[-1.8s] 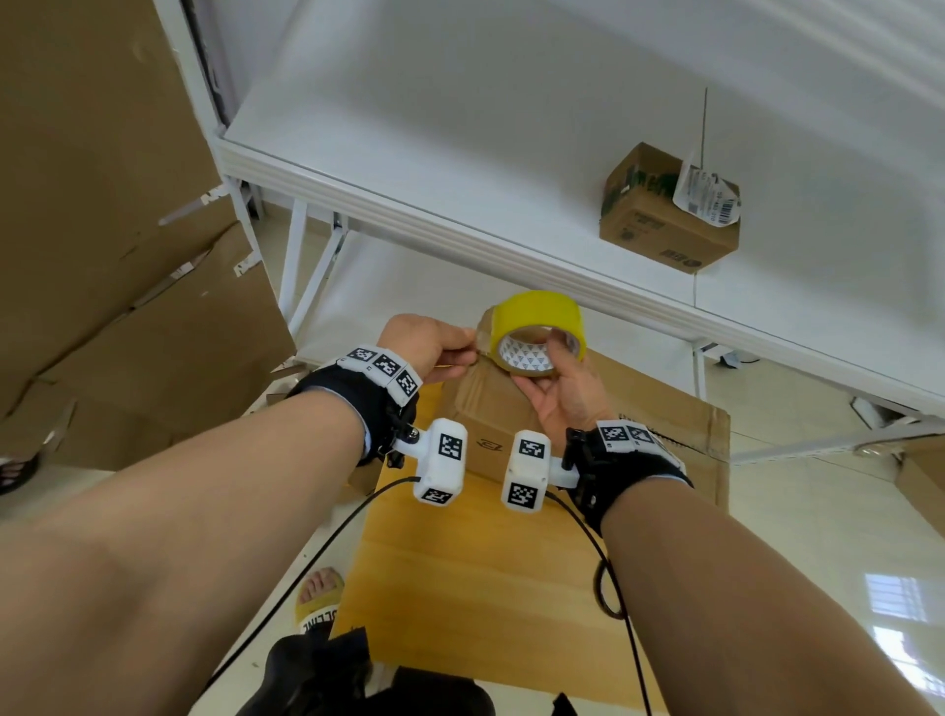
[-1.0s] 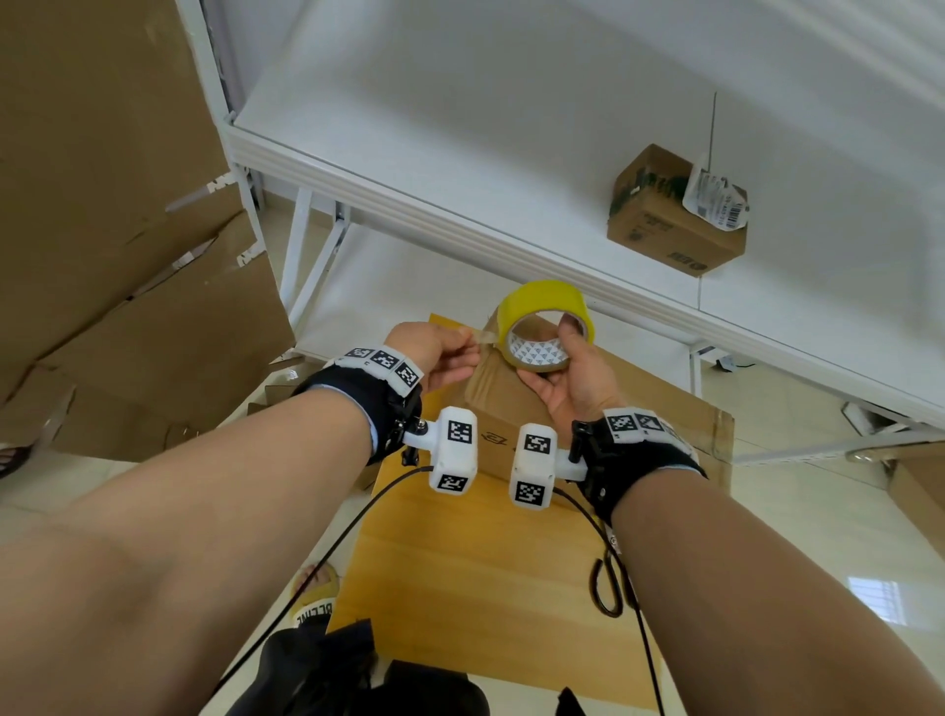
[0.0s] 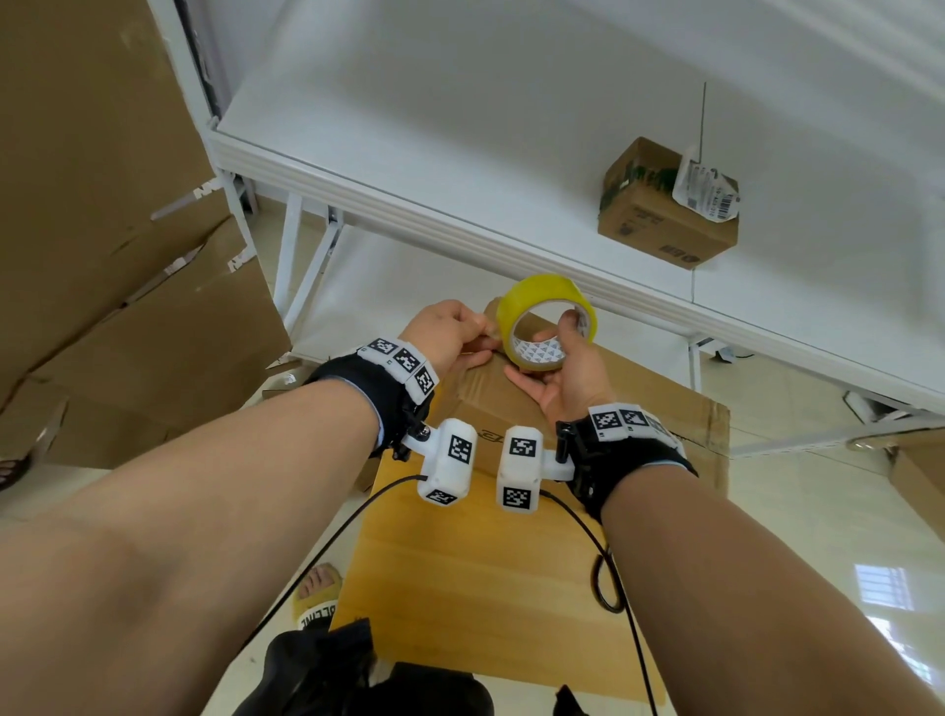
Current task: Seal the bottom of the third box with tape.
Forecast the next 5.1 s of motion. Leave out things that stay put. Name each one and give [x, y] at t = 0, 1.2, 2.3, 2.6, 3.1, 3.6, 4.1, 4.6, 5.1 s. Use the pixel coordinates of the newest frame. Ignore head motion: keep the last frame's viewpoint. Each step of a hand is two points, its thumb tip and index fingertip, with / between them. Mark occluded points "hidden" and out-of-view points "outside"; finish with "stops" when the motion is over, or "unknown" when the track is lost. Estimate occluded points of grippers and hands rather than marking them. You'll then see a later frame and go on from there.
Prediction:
yellow tape roll: [545, 320] [542, 323] [529, 332] [521, 334] [511, 343] [503, 340] [525, 344] [538, 348] [525, 341]
left hand: [484, 321]/[483, 326] [475, 319]/[476, 334] [451, 333]/[453, 340] [446, 346]/[453, 357] [447, 367]/[450, 377] [443, 399]/[439, 397] [447, 384]/[476, 340] [467, 384]/[461, 378] [434, 347]/[433, 340]
right hand: [563, 312]/[535, 340] [560, 324]/[524, 346] [529, 344]/[534, 336] [510, 361]/[521, 343] [506, 365]/[512, 342] [509, 358]/[513, 335] [523, 355]/[523, 344] [520, 359]/[524, 345] [528, 346]/[526, 340]

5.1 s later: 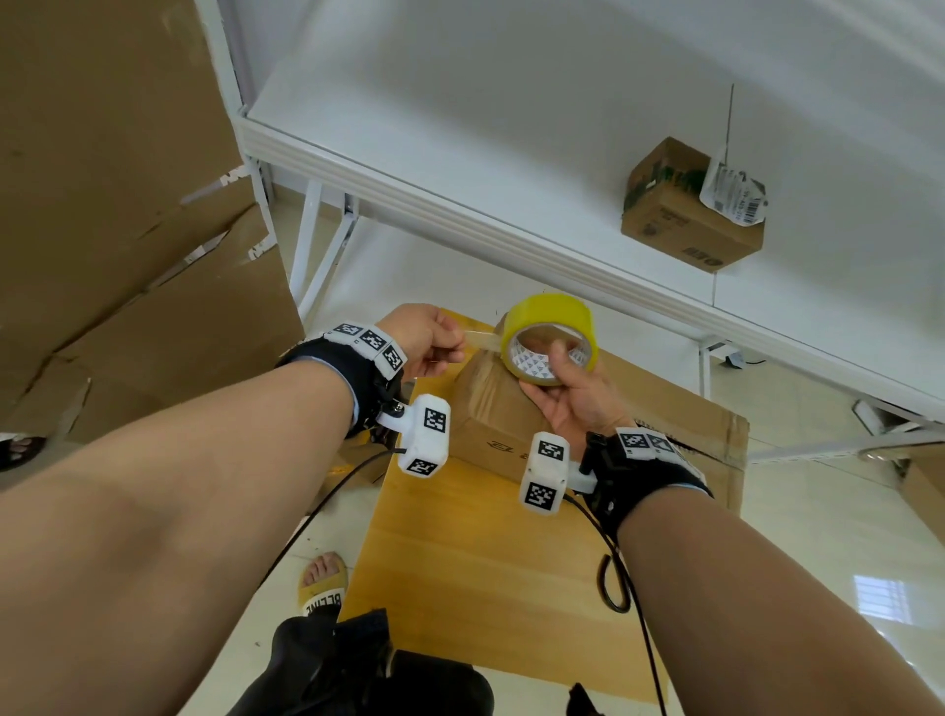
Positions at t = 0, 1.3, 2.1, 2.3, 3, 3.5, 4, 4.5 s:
left hand: [457, 341]/[458, 334] [430, 329]/[429, 323] [460, 333]/[438, 295] [463, 344]/[431, 316] [469, 387]/[456, 361] [482, 359]/[473, 363] [466, 363]/[467, 364] [469, 384]/[455, 378]
right hand: [552, 344]/[548, 337] [554, 361]/[557, 328] [559, 358]/[557, 336] [556, 354]/[551, 336] [567, 349]/[554, 340] [556, 352]/[549, 339] [550, 356]/[552, 338] [550, 367]/[557, 343]

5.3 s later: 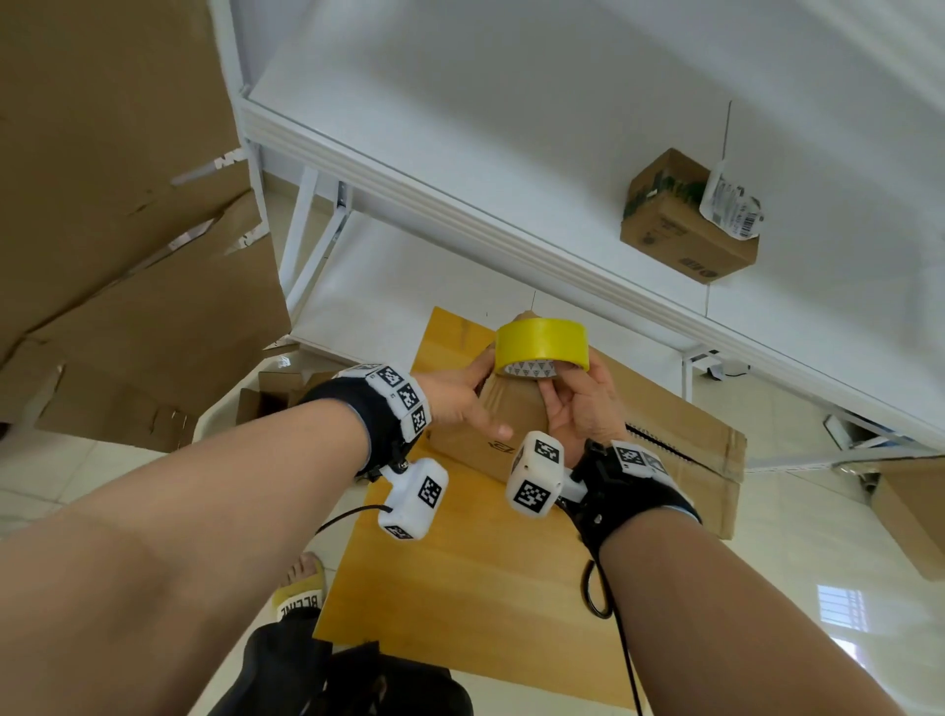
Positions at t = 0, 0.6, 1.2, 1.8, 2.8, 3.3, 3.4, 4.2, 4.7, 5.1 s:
yellow tape roll: [540, 347] [522, 326] [506, 300] [490, 268] [507, 269] [535, 306] [541, 312] [591, 287] [557, 242] [544, 279]
long brown cardboard box: [588, 428] [588, 428] [588, 428] [565, 395] [558, 401] [563, 407] [564, 408] [574, 405] [564, 400] [584, 399]
left hand: [521, 441]/[509, 362] [494, 373]/[492, 297] [489, 367]/[499, 324] [495, 365]/[490, 318] [477, 352]/[486, 311] [480, 361]/[495, 321] [481, 362]/[494, 321] [484, 358]/[498, 320] [505, 357]/[514, 312] [489, 337]/[501, 307]
right hand: [552, 362]/[559, 343] [534, 341]/[543, 324] [510, 302]/[524, 295] [468, 272]/[503, 254] [483, 279]/[515, 252] [517, 329]/[536, 295] [523, 337]/[538, 299] [580, 312]/[600, 274] [544, 265]/[576, 245] [543, 275]/[518, 274]

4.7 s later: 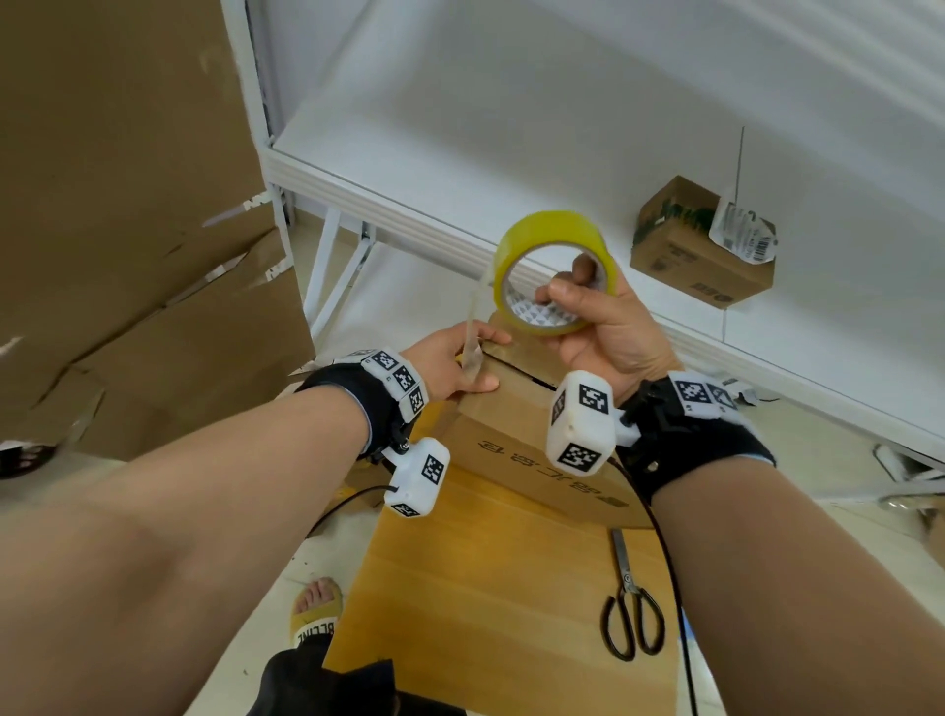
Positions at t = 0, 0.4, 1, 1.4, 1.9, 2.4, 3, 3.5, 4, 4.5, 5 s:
yellow tape roll: [554, 273] [546, 308] [545, 310] [563, 308] [566, 299] [556, 293] [542, 270] [574, 276] [530, 267] [519, 297] [503, 305]
long brown cardboard box: [570, 428] [593, 431] [579, 431] stops
left hand: [508, 385]/[518, 341] [493, 365]/[506, 335] [376, 278]/[455, 340] [443, 346]/[455, 351] [433, 361]/[446, 351] [424, 331]/[430, 326] [446, 309]/[436, 320] [457, 312]/[458, 315] [449, 312]/[444, 313] [448, 335]/[448, 345] [459, 358]/[456, 365]
right hand: [541, 295]/[573, 276] [544, 304]/[522, 303] [545, 303]/[523, 305] [558, 302]/[544, 304] [564, 310]/[575, 270] [554, 309]/[564, 274] [553, 273]/[554, 242] [569, 287]/[577, 254] [537, 284]/[540, 273] [531, 286]/[528, 287] [512, 301]/[517, 295]

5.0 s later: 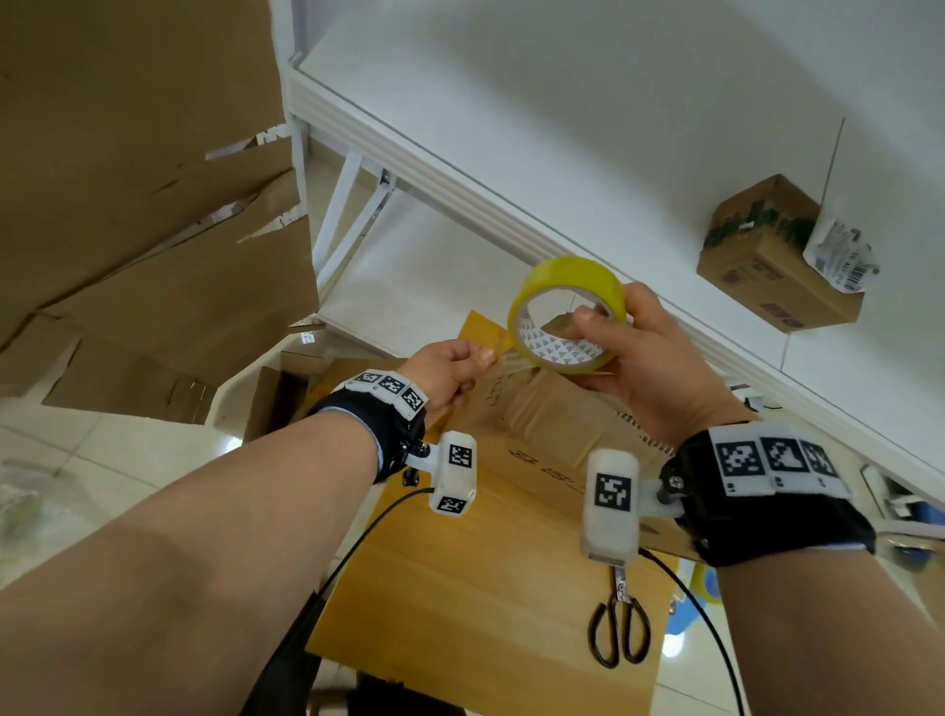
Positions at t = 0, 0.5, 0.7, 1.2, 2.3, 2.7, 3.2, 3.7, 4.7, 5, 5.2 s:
yellow tape roll: [565, 314] [560, 323] [561, 323] [559, 320] [548, 323] [574, 325] [589, 329] [637, 368] [638, 409] stops
left hand: [492, 357]/[489, 366] [510, 371]/[505, 371] [515, 371]/[507, 376] [479, 350]/[479, 356] [573, 426]/[567, 386] [568, 410]/[563, 350] [565, 401]/[573, 343] [563, 405]/[578, 352] [562, 402]/[570, 368] [547, 397]/[577, 367] [543, 396]/[574, 368]
right hand: [579, 312]/[584, 304] [567, 323]/[572, 310] [568, 324]/[571, 309] [565, 319]/[575, 310] [543, 316]/[557, 307] [575, 336]/[583, 317] [593, 334]/[600, 311] [634, 412]/[647, 357] [658, 442]/[664, 415] stops

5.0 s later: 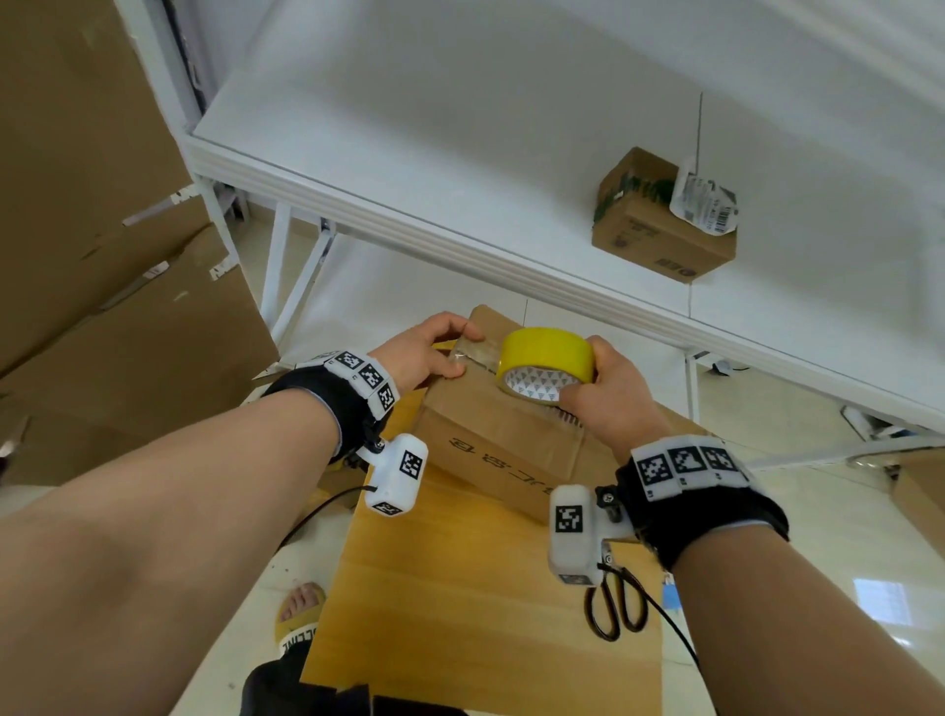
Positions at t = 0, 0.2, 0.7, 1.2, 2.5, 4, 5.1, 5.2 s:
yellow tape roll: [545, 365] [547, 365] [547, 365] [538, 368] [496, 336] [614, 400] [568, 371] [588, 379]
long brown cardboard box: [552, 428] [556, 427] [558, 425] [561, 428] [538, 408] [539, 412] [512, 382] [513, 381]
left hand: [464, 374]/[482, 341] [460, 375]/[482, 343] [476, 342]/[481, 339] [492, 367]/[493, 301] [468, 396]/[474, 298] [516, 396]/[509, 320] [540, 406]/[539, 321] [542, 404]/[540, 319]
right hand: [566, 391]/[566, 366] [571, 392]/[569, 366] [574, 391]/[569, 365] [568, 391]/[565, 365] [513, 353]/[529, 340] [646, 423]/[640, 394] [591, 389]/[600, 370] [613, 399]/[620, 378]

